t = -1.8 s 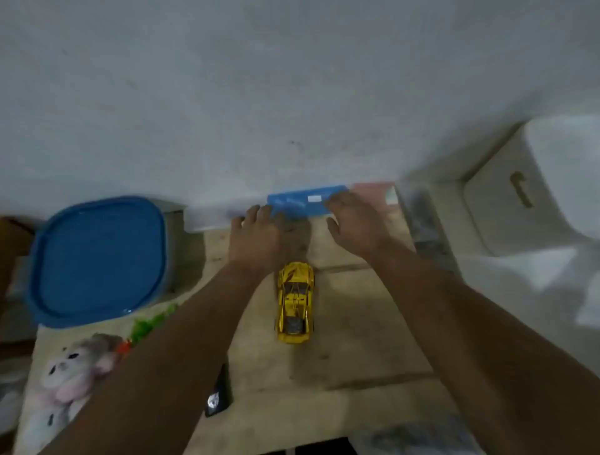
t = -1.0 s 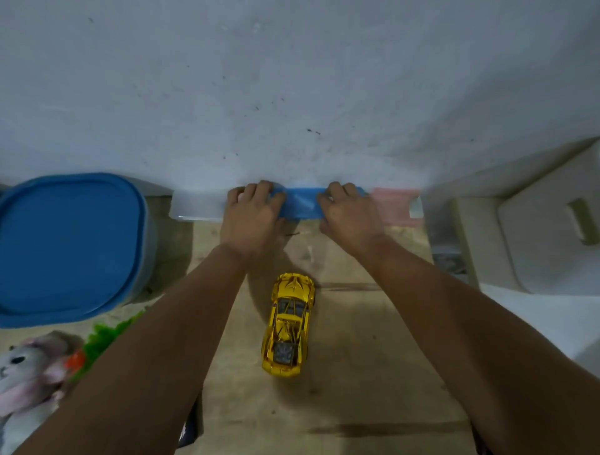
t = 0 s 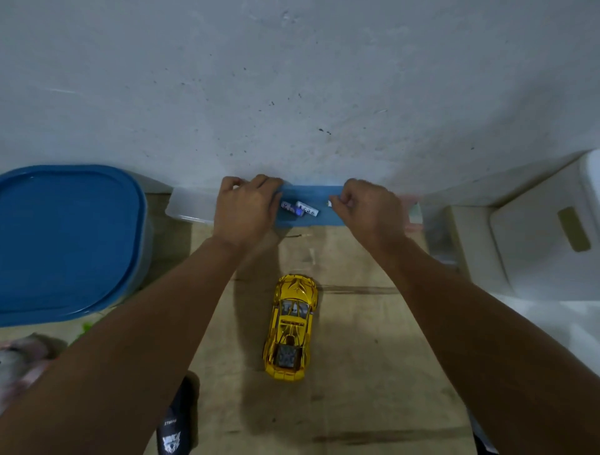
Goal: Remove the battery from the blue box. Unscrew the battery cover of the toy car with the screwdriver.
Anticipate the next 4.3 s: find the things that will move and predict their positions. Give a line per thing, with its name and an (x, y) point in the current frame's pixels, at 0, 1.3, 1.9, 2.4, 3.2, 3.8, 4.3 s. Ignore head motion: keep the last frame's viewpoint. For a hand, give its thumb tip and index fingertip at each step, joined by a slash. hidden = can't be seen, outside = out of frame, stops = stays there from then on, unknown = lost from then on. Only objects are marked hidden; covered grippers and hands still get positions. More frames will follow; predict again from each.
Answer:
clear plastic box: (197, 205) (197, 205) (197, 205) (197, 205) (197, 205) (197, 205) (235, 211)
blue and white battery: (292, 208) hidden (290, 214) (291, 210) (306, 243) (304, 242) hidden
left hand: (272, 191)/(275, 181) (270, 193)/(274, 186) (288, 229)/(285, 191) (290, 230)/(287, 194) (283, 227)/(281, 193) (280, 225)/(280, 209) (221, 231)/(214, 196)
right hand: (336, 197)/(349, 203) (292, 219)/(299, 217) (291, 216)/(296, 219) (298, 209)/(304, 221) (316, 249)/(317, 235) (324, 234)/(327, 214) (260, 222)/(257, 204)

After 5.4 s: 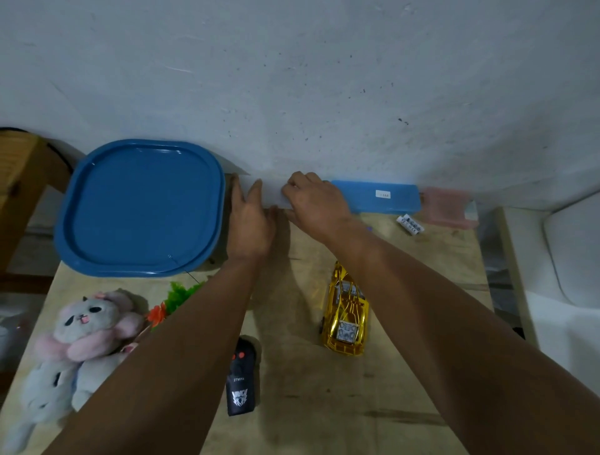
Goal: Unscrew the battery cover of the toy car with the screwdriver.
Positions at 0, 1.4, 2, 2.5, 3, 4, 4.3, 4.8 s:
clear plastic box: (274, 191) (275, 190) (285, 186) (286, 178) (292, 183) (291, 190) stops
gold toy car: (348, 311) (348, 311) (348, 311) (348, 311) (348, 311) (355, 302) (351, 305) (314, 307)
black-handled screwdriver: hidden (288, 192) (286, 190) (285, 192) (289, 197) (396, 286) (398, 288) hidden
left hand: (270, 206)/(258, 180) (270, 201)/(226, 164) (271, 198)/(233, 163) (273, 193)/(237, 153) (268, 208)/(247, 164) (377, 319)/(341, 256) (371, 321)/(333, 258) (311, 301)/(318, 290)
right hand: (286, 208)/(287, 188) (299, 174)/(306, 176) (297, 191)/(299, 192) (297, 197)/(294, 190) (302, 198)/(297, 197) (396, 301)/(400, 290) (392, 306)/(399, 293) (401, 303)/(396, 274)

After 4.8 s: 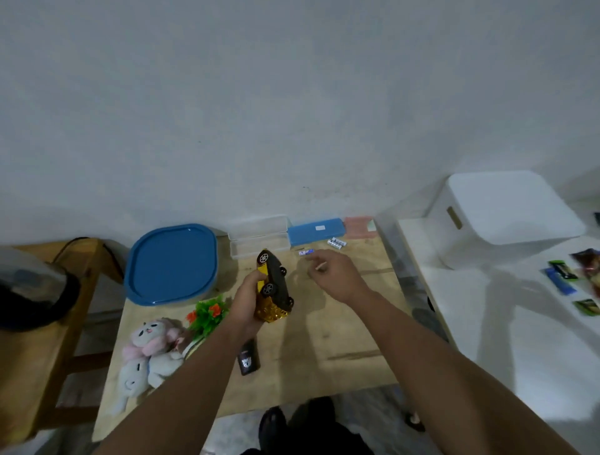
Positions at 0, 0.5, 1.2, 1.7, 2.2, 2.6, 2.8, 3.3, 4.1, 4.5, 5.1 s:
gold toy car: (273, 285) (247, 292) (252, 303) (285, 301) (293, 300) (283, 294) (271, 271) (257, 233) (256, 237) (264, 243) (270, 248)
black-handled screwdriver: hidden hidden hidden hidden (333, 280) (334, 279) (335, 265) (289, 221) (288, 227) (296, 226) (297, 229)
black battery cover: (279, 283) hidden hidden hidden (297, 296) (285, 290) (274, 268) (260, 230) (260, 235) (269, 243) (275, 247)
left hand: (267, 277)/(274, 278) (243, 273)/(260, 279) (258, 283)/(267, 283) (288, 285)/(290, 275) (290, 288)/(286, 285) (278, 287)/(279, 279) (262, 263)/(270, 263) (250, 219)/(263, 228) (247, 230)/(261, 224) (257, 240)/(270, 232) (265, 241)/(278, 236)
right hand: (309, 270)/(307, 259) (253, 294)/(252, 268) (260, 314)/(267, 282) (293, 311)/(292, 282) (330, 290)/(334, 287) (337, 287)/(340, 278) (332, 269)/(331, 259) (296, 227)/(283, 221) (292, 228)/(282, 225) (295, 214)/(306, 233) (299, 222)/(317, 234)

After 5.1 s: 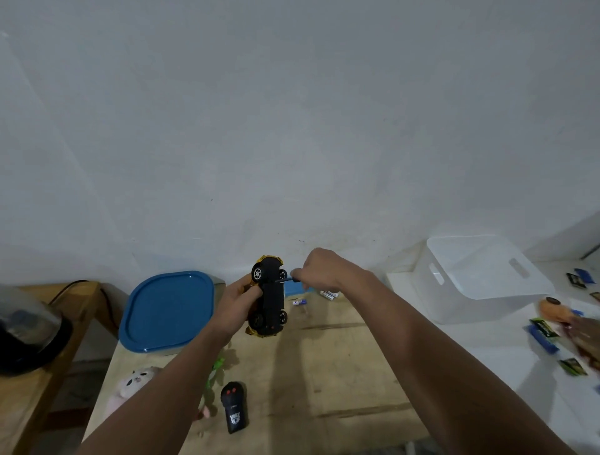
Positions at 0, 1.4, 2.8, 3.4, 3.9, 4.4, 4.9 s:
left hand: (263, 289)/(276, 285) (262, 290)/(277, 291) (266, 292)/(279, 296) stops
right hand: (295, 272)/(311, 284) (285, 267)/(307, 273) (286, 263)/(308, 265) (289, 272)/(310, 269) (288, 271)/(310, 270) (282, 268)/(307, 270) (281, 272)/(307, 273)

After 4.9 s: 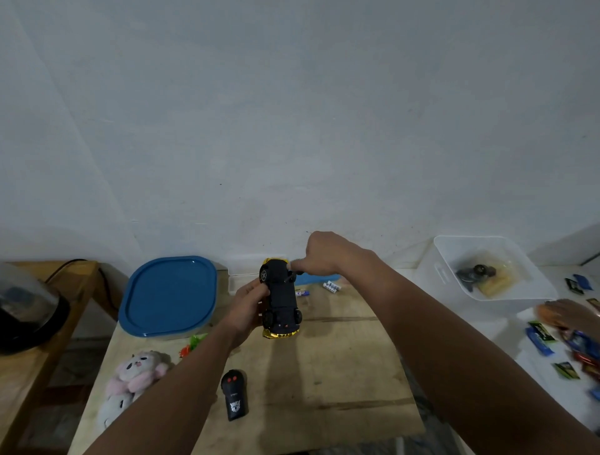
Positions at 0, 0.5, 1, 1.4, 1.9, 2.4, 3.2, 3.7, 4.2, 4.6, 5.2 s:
gold toy car: (280, 297) (281, 295) (278, 294) (278, 293) (278, 294) (273, 295) (276, 299) (273, 300) (276, 299) (279, 306) (285, 310)
black-handled screwdriver: (295, 271) (299, 270) (297, 271) (299, 267) (295, 271) (297, 270) (298, 273) (313, 256) (329, 330) (329, 339) (329, 339)
left hand: (272, 288)/(285, 288) (272, 287)/(285, 284) (272, 286)/(284, 279) (270, 286)/(283, 277) (271, 284)/(283, 277) (265, 280)/(278, 278) (266, 289)/(278, 288) (264, 290)/(276, 290) (268, 292)/(278, 294) (269, 299)/(281, 297) (280, 301)/(290, 304)
right hand: (292, 264)/(319, 267) (297, 261)/(321, 268) (294, 264)/(321, 268) (295, 272)/(315, 271) (296, 268)/(320, 270) (298, 277)/(307, 271) (303, 276)/(315, 275) (317, 258)/(325, 268) (328, 332)/(332, 334) (324, 314)/(330, 306) (293, 296)/(290, 293)

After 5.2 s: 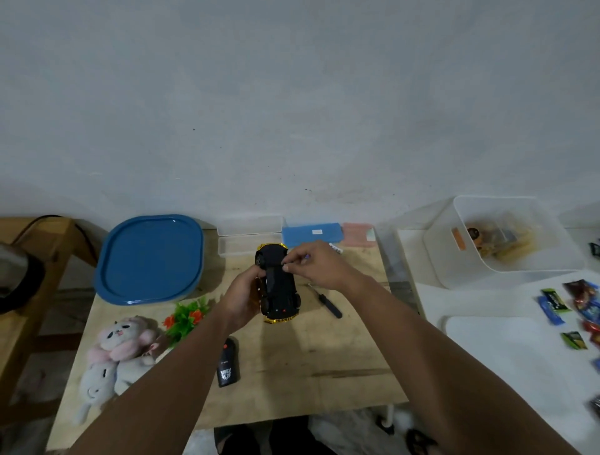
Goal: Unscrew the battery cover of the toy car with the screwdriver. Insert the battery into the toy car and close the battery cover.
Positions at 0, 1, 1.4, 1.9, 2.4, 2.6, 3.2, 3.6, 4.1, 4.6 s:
gold toy car: (277, 282) (255, 290) (253, 290) (253, 293) (270, 281) (269, 280) (267, 283) (267, 284) (264, 284) (263, 292)
black battery cover: (279, 280) (290, 314) stops
blue and white battery: hidden (255, 283) (253, 282) (253, 283) (271, 272) (272, 270) (279, 269) (307, 280) hidden hidden
blue and white battery: hidden (255, 289) (254, 289) (254, 290) (271, 280) (271, 278) (270, 281) (271, 279) (272, 278) (272, 290)
left hand: (270, 273)/(283, 274) (249, 284)/(259, 281) (245, 284)/(257, 281) (243, 281)/(255, 282) (266, 264)/(277, 254) (266, 264)/(275, 252) (265, 262)/(276, 256) (260, 261)/(278, 270) (258, 260)/(278, 272) (263, 265)/(278, 282)
right hand: (285, 268)/(282, 264) (300, 307)/(294, 309) (297, 304)/(291, 305) (311, 273)/(302, 268) (273, 271)/(276, 271) (281, 269)/(279, 272) (286, 268)/(288, 268) (298, 270)/(287, 267) (272, 291)/(263, 269) (277, 299)/(266, 276)

